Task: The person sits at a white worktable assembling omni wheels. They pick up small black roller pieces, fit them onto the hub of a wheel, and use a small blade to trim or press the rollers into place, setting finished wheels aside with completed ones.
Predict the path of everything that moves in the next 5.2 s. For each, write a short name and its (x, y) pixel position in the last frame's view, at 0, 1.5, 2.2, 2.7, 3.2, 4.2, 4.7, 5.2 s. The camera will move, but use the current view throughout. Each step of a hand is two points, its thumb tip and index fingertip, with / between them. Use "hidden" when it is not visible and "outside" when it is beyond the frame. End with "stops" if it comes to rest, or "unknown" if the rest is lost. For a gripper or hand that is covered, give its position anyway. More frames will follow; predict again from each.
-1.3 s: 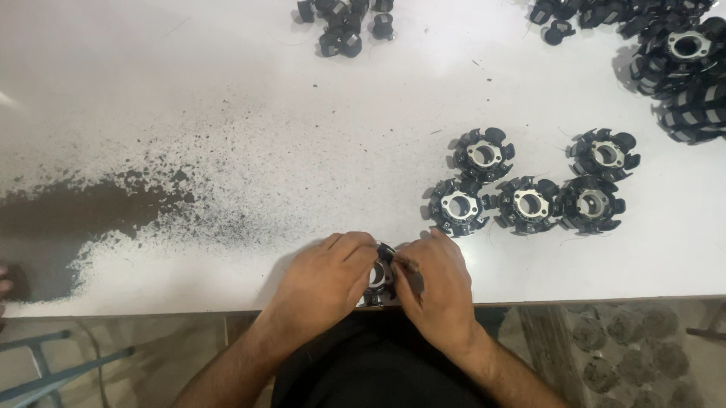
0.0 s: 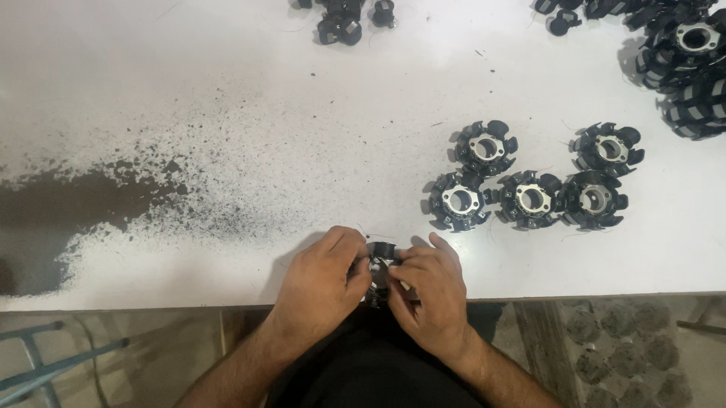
black omni wheel with metal hub: (379, 274) (384, 269) (461, 202) (388, 199) (390, 200) (377, 187) stops
black omni wheel with metal hub: (459, 201) (459, 201) (433, 198) (415, 196) stops
black omni wheel with metal hub: (531, 199) (531, 199) (682, 243) (526, 251) (533, 249) (534, 251) (539, 264) (608, 200)
small blade with cream handle: (391, 273) (463, 267) (473, 273) stops
left hand: (365, 263)/(361, 250) (347, 259)/(312, 214) (482, 237)/(466, 161) (411, 226)/(390, 155) (410, 228)/(393, 153) (481, 250)/(478, 244) (302, 223)/(287, 221) (390, 223)/(366, 147)
right hand: (391, 281)/(395, 270) (455, 272)/(460, 263) outside/(693, 233) (499, 285)/(518, 258) (535, 264)/(538, 234) (504, 290)/(554, 234) (515, 300)/(535, 274) (569, 226)/(607, 207)

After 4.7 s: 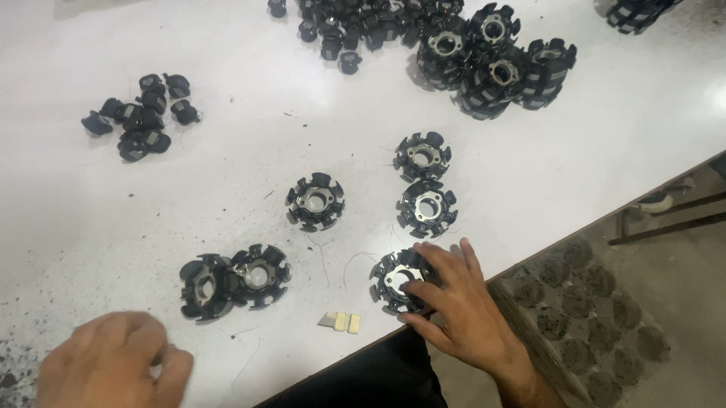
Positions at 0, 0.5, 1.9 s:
black omni wheel with metal hub: (208, 287) (208, 287) (346, 180)
black omni wheel with metal hub: (402, 282) (433, 201) (454, 154)
left hand: (165, 346)/(150, 349) (254, 305)/(204, 241) (366, 211)/(365, 142)
right hand: (404, 321)/(410, 289) (422, 232)/(443, 203) (437, 184)/(458, 158)

